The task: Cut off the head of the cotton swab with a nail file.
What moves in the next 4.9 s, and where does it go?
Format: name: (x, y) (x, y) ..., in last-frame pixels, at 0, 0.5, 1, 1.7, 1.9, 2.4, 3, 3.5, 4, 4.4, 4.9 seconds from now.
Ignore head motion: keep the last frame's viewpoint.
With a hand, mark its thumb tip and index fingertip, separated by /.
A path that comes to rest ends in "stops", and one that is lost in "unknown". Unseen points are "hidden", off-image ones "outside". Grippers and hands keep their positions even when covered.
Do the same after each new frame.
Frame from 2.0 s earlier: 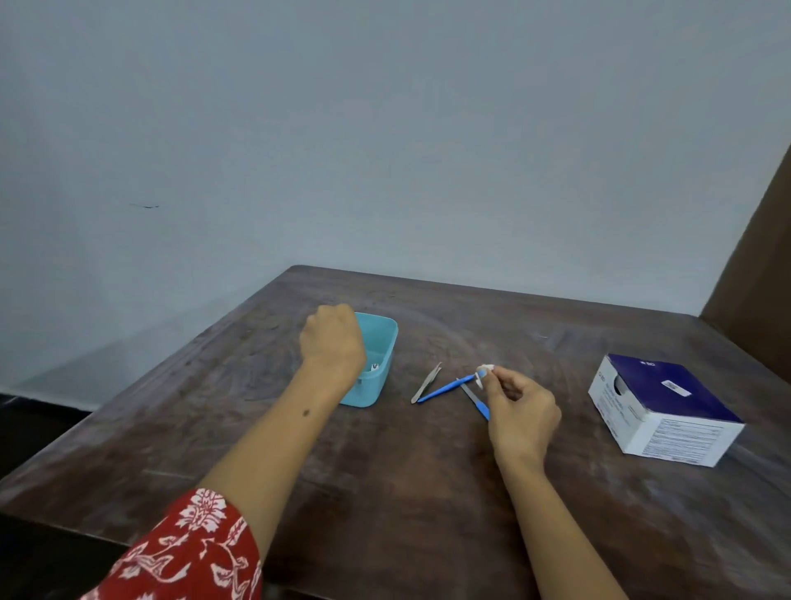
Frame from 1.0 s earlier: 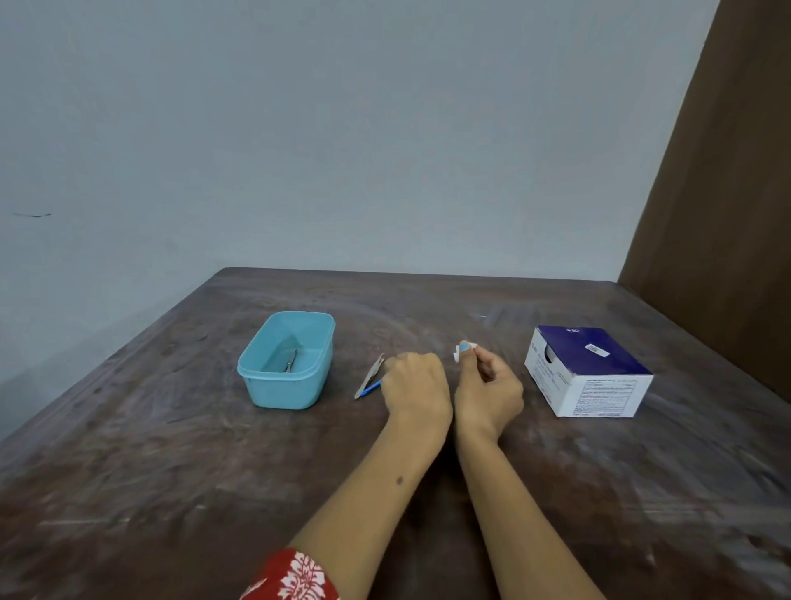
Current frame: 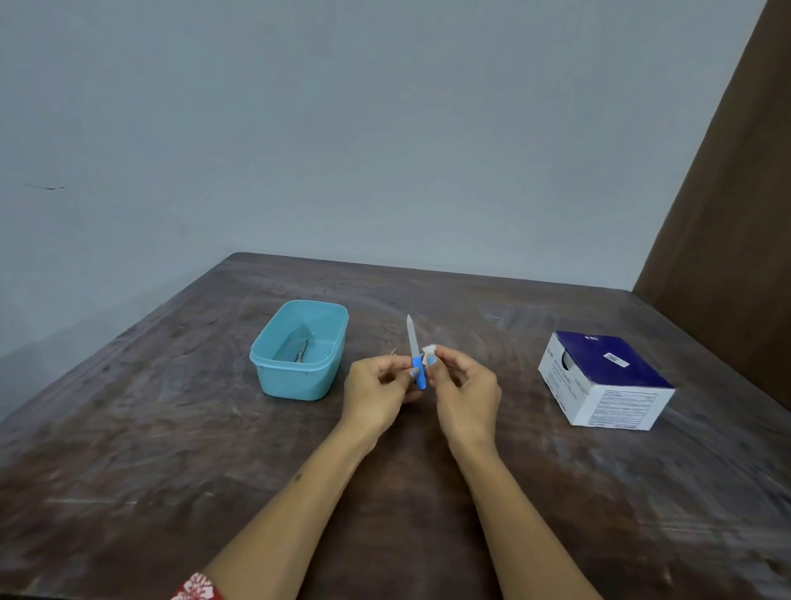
metal nail file with blue handle: (415, 353) (411, 345) (416, 349) (423, 359) (433, 374) (430, 375) (424, 375) (431, 380) (436, 386) (431, 384) (426, 365)
small white alcohol wipe: (429, 354) (414, 365) (417, 364) (423, 354) (433, 351) (431, 357) (425, 363) (434, 356) (439, 354) (431, 356) (453, 353)
left hand: (411, 371)/(418, 361) (406, 368)/(413, 346) (407, 365)/(413, 343) (422, 380)/(428, 362) (431, 391)/(433, 376) (429, 396)/(431, 385) (420, 393)/(424, 381) (429, 398)/(429, 387) (427, 406)/(432, 394) (424, 403)/(429, 390) (420, 386)/(424, 370)
right hand: (431, 356)/(430, 344) (417, 362)/(416, 348) (420, 361)/(415, 353) (434, 358)/(426, 348) (446, 356)/(437, 345) (443, 360)/(432, 352) (433, 364)/(427, 359) (441, 355)/(434, 356) (451, 367)/(439, 352) (442, 365)/(433, 355) (462, 355)/(454, 344)

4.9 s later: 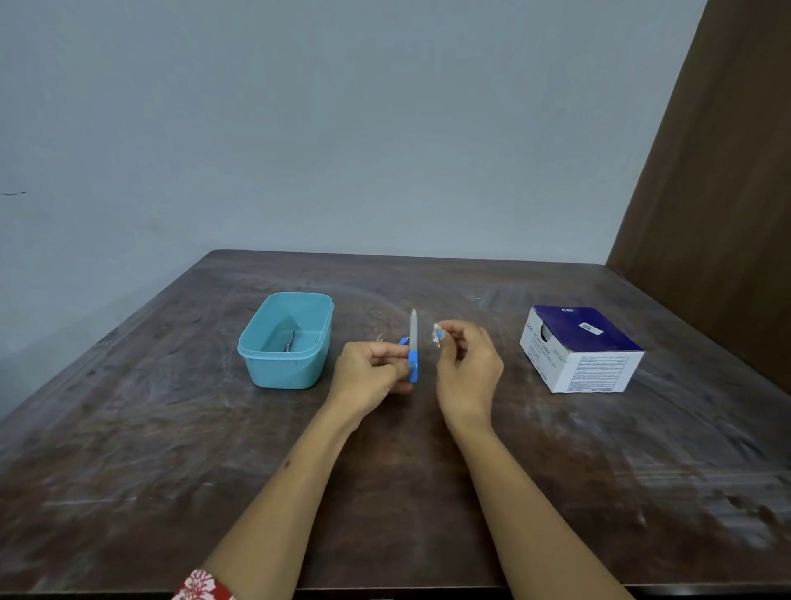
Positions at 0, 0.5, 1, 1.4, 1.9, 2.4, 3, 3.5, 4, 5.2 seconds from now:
metal nail file with blue handle: (413, 346) (393, 334) (394, 331) (386, 330) (399, 332) (404, 339) (409, 340) (416, 354) (421, 361) (419, 352)
small white alcohol wipe: (438, 333) (400, 355) (402, 352) (404, 350) (406, 347) (413, 337) (404, 342) (413, 337) (420, 332) (417, 341)
left hand: (408, 367)/(411, 352) (389, 354)/(401, 338) (397, 333)/(402, 338) (398, 344)/(392, 336) (394, 350)/(393, 331) (404, 363)/(406, 343) (411, 368)/(415, 359) (413, 376)/(420, 369) stops
right hand: (447, 334)/(438, 324) (407, 356)/(395, 343) (405, 354)/(397, 344) (397, 370)/(393, 364) (411, 343)/(406, 335) (422, 340)/(414, 321) (419, 345)/(406, 334) (423, 342)/(414, 333) (432, 340)/(423, 329) (424, 346)/(419, 335)

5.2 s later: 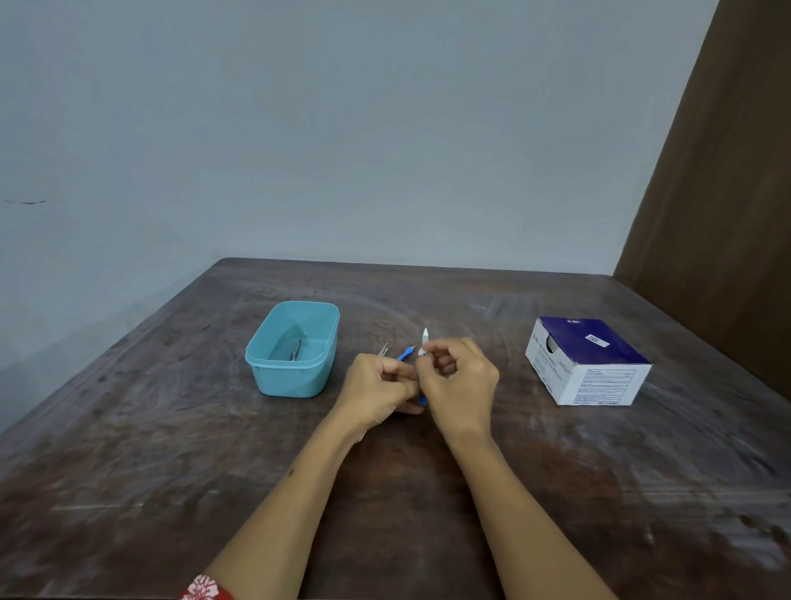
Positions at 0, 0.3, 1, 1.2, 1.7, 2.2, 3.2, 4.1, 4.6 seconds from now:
metal nail file with blue handle: (424, 362) (426, 364) (403, 344) (405, 344) (405, 343) (404, 340) (400, 340) (399, 335) (316, 328)
small white alcohol wipe: (423, 351) (425, 350) (407, 364) (407, 362) (406, 365) (410, 361) (401, 367) hidden hidden
left hand: (417, 392)/(427, 384) (417, 394)/(428, 385) (396, 364)/(418, 353) (397, 347)/(415, 352) (400, 330)/(416, 350) (396, 324)/(416, 347) (380, 317)/(406, 341) (401, 343)/(399, 335) (305, 332)/(295, 332)
right hand: (429, 356)/(424, 346) (431, 356)/(426, 347) (412, 367)/(406, 358) (414, 367)/(408, 356) (413, 370)/(405, 358) (415, 362)/(406, 348) (409, 371)/(400, 360) (419, 376)/(416, 372) (423, 363)/(421, 359)

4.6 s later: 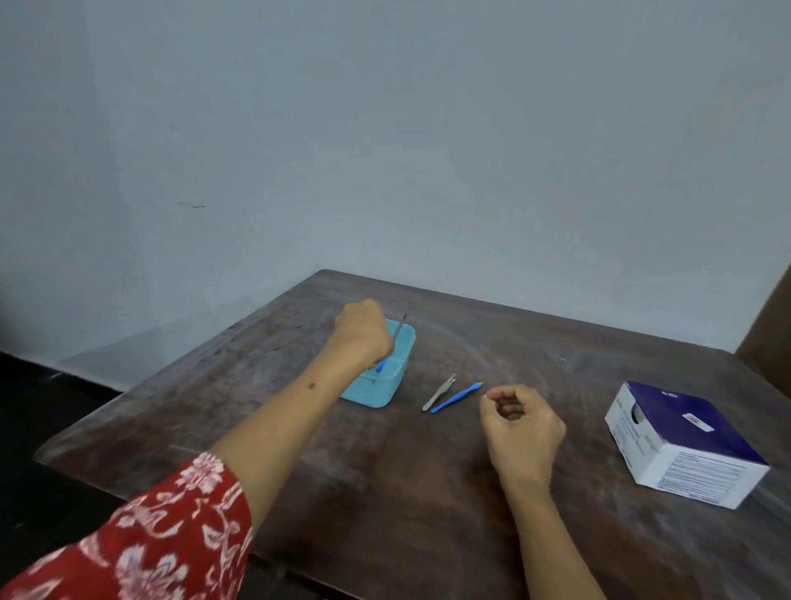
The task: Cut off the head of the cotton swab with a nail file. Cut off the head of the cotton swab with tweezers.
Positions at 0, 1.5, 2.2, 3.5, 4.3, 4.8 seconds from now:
metal nail file with blue handle: (392, 345) (381, 366) stops
slim blue cuticle tool: (455, 398) (479, 368) stops
small white alcohol wipe: hidden (506, 389) (493, 376) (471, 370) (483, 366) (483, 367)
left hand: (381, 347)/(373, 345) (458, 383)/(465, 361) (470, 404)/(482, 378) (467, 399)/(479, 385) (467, 402)/(479, 393) (458, 400)/(475, 392)
right hand: (488, 401)/(487, 396) (500, 388)/(506, 381) (492, 379)/(510, 361) (477, 373)/(476, 371) (483, 371)/(481, 369) (483, 372)/(485, 367)

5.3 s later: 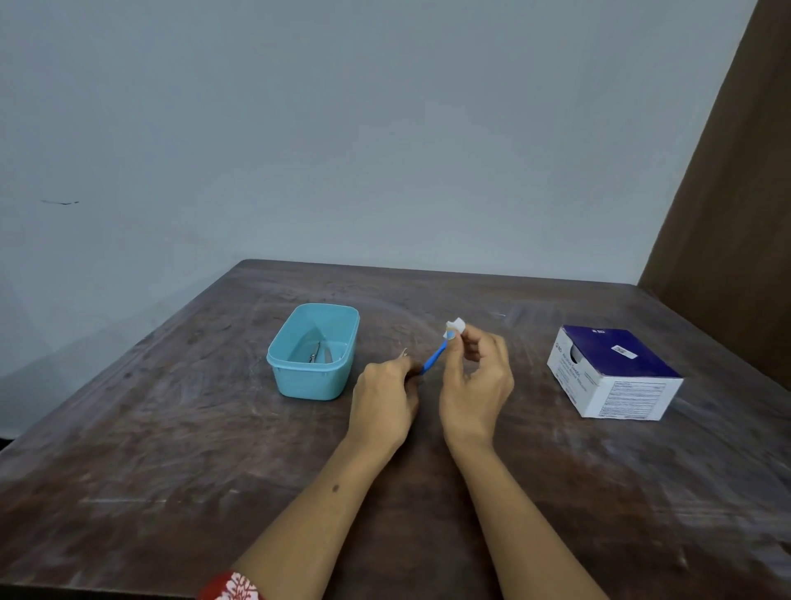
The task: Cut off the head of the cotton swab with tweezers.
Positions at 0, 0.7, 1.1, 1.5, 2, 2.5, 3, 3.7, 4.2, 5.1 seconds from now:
slim blue cuticle tool: (434, 358) (425, 343) (428, 344) (430, 339) (426, 340) (418, 341) (412, 351) (410, 349) (413, 347) (410, 337)
small white alcohol wipe: (454, 328) (429, 340) (425, 342) (427, 339) (423, 343) hidden hidden hidden hidden hidden
left hand: (411, 374)/(421, 364) (411, 368)/(422, 356) (412, 369)/(426, 361) (414, 368)/(426, 350) (413, 367)/(428, 352) (414, 339)/(408, 316) (404, 331)/(404, 319) (397, 329)/(397, 318) (416, 342)/(411, 324) (414, 341)/(411, 326)
right hand: (454, 332)/(454, 322) (429, 344)/(426, 339) (424, 340)/(430, 334) (427, 343)/(430, 338) (424, 345)/(421, 337) (423, 350)/(415, 343) (418, 361)/(416, 367) (418, 363)/(415, 362) (413, 361)/(414, 365) (411, 363)/(411, 362)

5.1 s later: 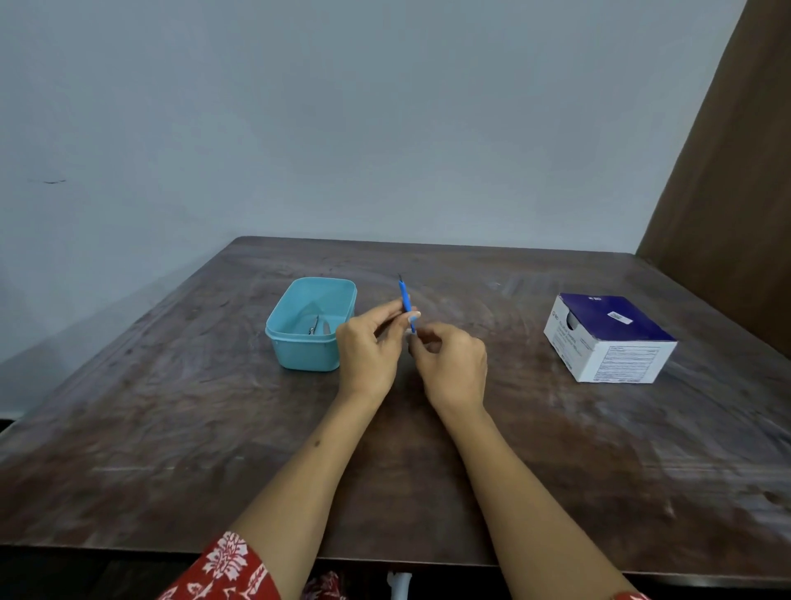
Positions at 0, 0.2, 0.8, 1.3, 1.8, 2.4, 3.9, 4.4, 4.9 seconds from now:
slim blue cuticle tool: (408, 308) (407, 306) (409, 304) (407, 301) (409, 301) (408, 301) (406, 298) (418, 304) (431, 324)
small white alcohol wipe: hidden hidden hidden hidden hidden hidden (423, 306) (420, 308) (438, 298)
left hand: (412, 312)/(409, 297) (410, 313)/(407, 297) (413, 312)/(409, 297) (408, 312)/(402, 298) (407, 315)/(404, 300) (406, 316)/(404, 301) (402, 316)/(407, 298) (411, 322)/(418, 299) (423, 336)/(430, 317)
right hand: (409, 333)/(409, 333) (407, 331)/(407, 330) (407, 329)/(407, 326) (405, 329)/(406, 327) (404, 332)/(405, 331) (406, 329)/(405, 324) (427, 311)/(427, 295) (425, 315)/(425, 297) (439, 300)/(439, 292)

